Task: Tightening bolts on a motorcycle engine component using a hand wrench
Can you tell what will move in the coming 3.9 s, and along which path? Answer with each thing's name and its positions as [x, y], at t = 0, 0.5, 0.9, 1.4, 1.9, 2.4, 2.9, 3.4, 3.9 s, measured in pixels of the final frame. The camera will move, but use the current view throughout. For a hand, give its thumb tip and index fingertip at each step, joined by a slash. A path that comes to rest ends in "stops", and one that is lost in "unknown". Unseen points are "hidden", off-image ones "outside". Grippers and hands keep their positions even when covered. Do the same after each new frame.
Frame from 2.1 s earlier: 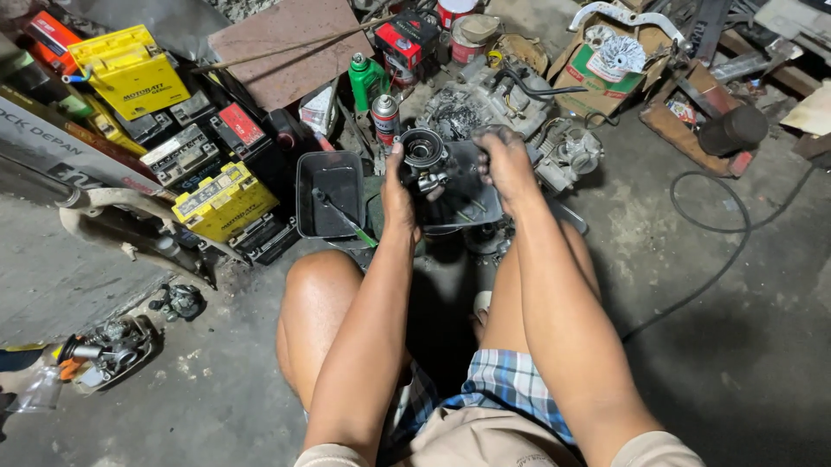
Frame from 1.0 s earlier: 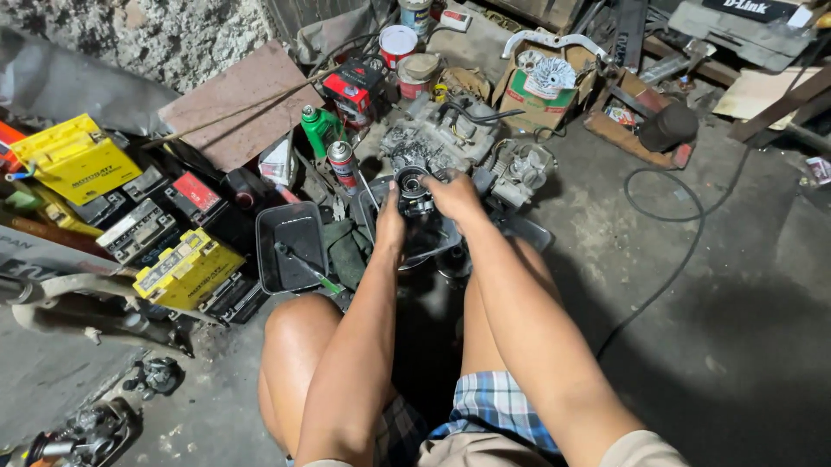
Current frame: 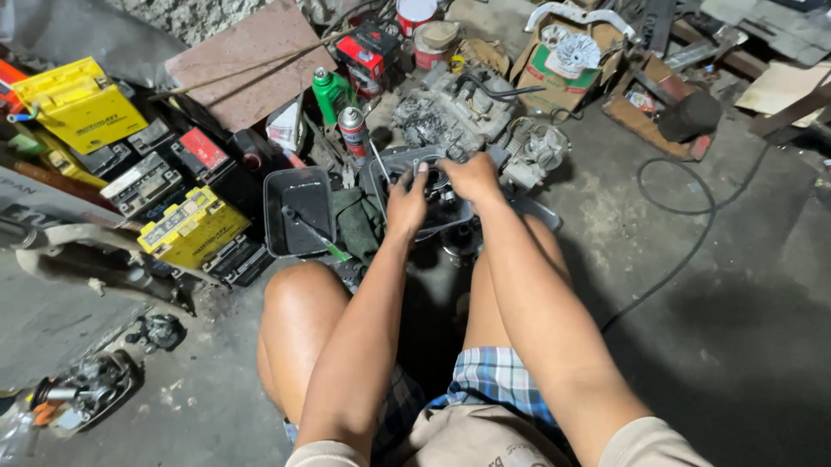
round metal engine housing: [436, 182] [431, 171] [432, 170] [413, 182] stops
green-handled brush: [316, 233] [316, 233] [316, 233] [316, 233] [316, 233] [316, 233] [322, 234] [334, 218] [315, 197]
metal coil spring: hidden hidden hidden hidden [287, 207] [283, 214] [279, 220] [274, 216] [263, 197]
left hand: [427, 165]/[413, 169] [410, 154]/[415, 162] [409, 158]/[400, 167] [387, 157]/[376, 150] [303, 189]/[298, 189] [264, 219]/[282, 212] [290, 207]/[290, 209] [289, 204]/[282, 202] [262, 202]/[265, 200]
right hand: [438, 164]/[453, 164] [439, 161]/[451, 165] [441, 157]/[455, 157] [396, 170]/[390, 144] [325, 222]/[327, 201] [334, 244]/[338, 224] [338, 242]/[337, 214] [344, 220]/[348, 206] [339, 209]/[340, 209]

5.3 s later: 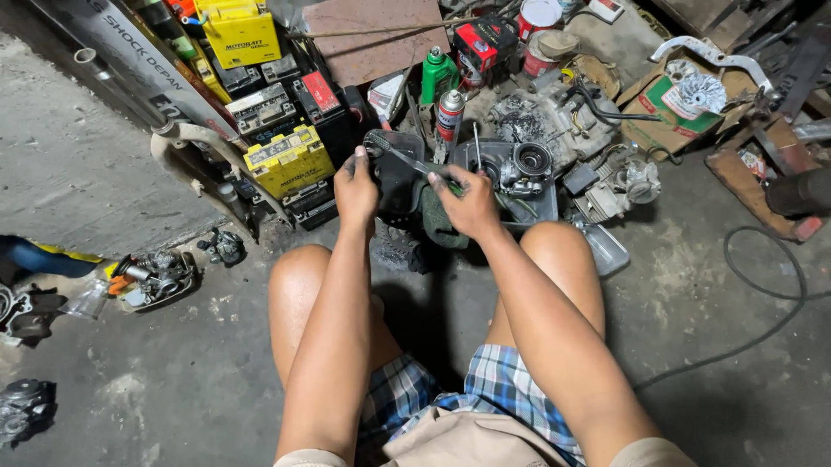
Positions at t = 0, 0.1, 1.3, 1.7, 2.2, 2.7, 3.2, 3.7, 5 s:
metal coil spring: [370, 148] [367, 152] [367, 155] [370, 147] [365, 160] [365, 160] [358, 160] [360, 158] [373, 153]
left hand: [362, 147]/[372, 153] [371, 147]/[367, 150] [355, 147]/[367, 152] [366, 148]/[371, 151] [380, 152]/[370, 150] [366, 146]/[369, 151] [378, 148]/[365, 141] [381, 150]/[364, 143] [365, 141]/[372, 149]

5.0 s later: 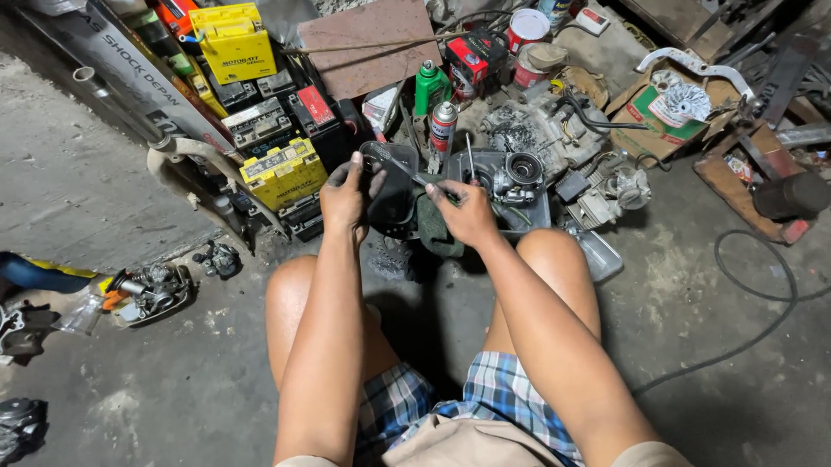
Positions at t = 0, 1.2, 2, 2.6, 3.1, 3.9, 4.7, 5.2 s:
metal coil spring: [367, 165] [366, 159] [353, 163] [351, 165] [357, 161] [368, 162] [352, 166] [352, 166]
left hand: [359, 153]/[367, 161] [369, 158]/[360, 152] [357, 157]/[347, 154] [353, 155]/[346, 154] [359, 157]/[352, 152] [361, 158]/[364, 159] [361, 160]/[351, 155] [368, 162]/[355, 155]

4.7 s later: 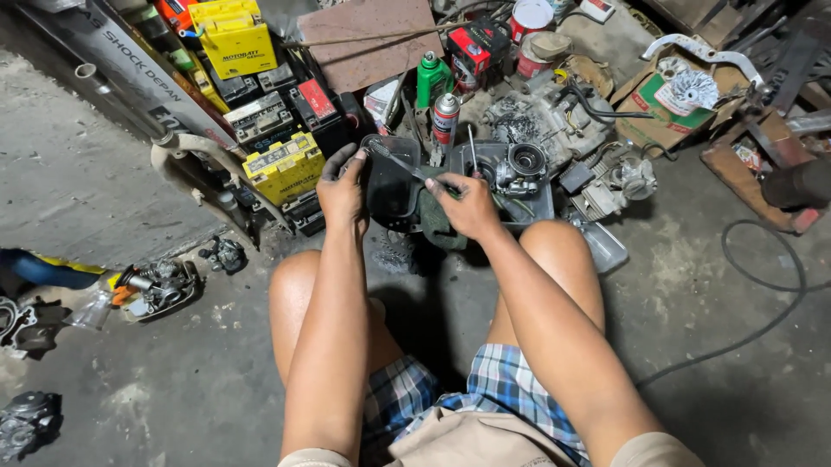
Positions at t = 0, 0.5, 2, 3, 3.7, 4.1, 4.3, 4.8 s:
metal coil spring: [355, 158] [354, 158] [363, 154] [368, 148] stops

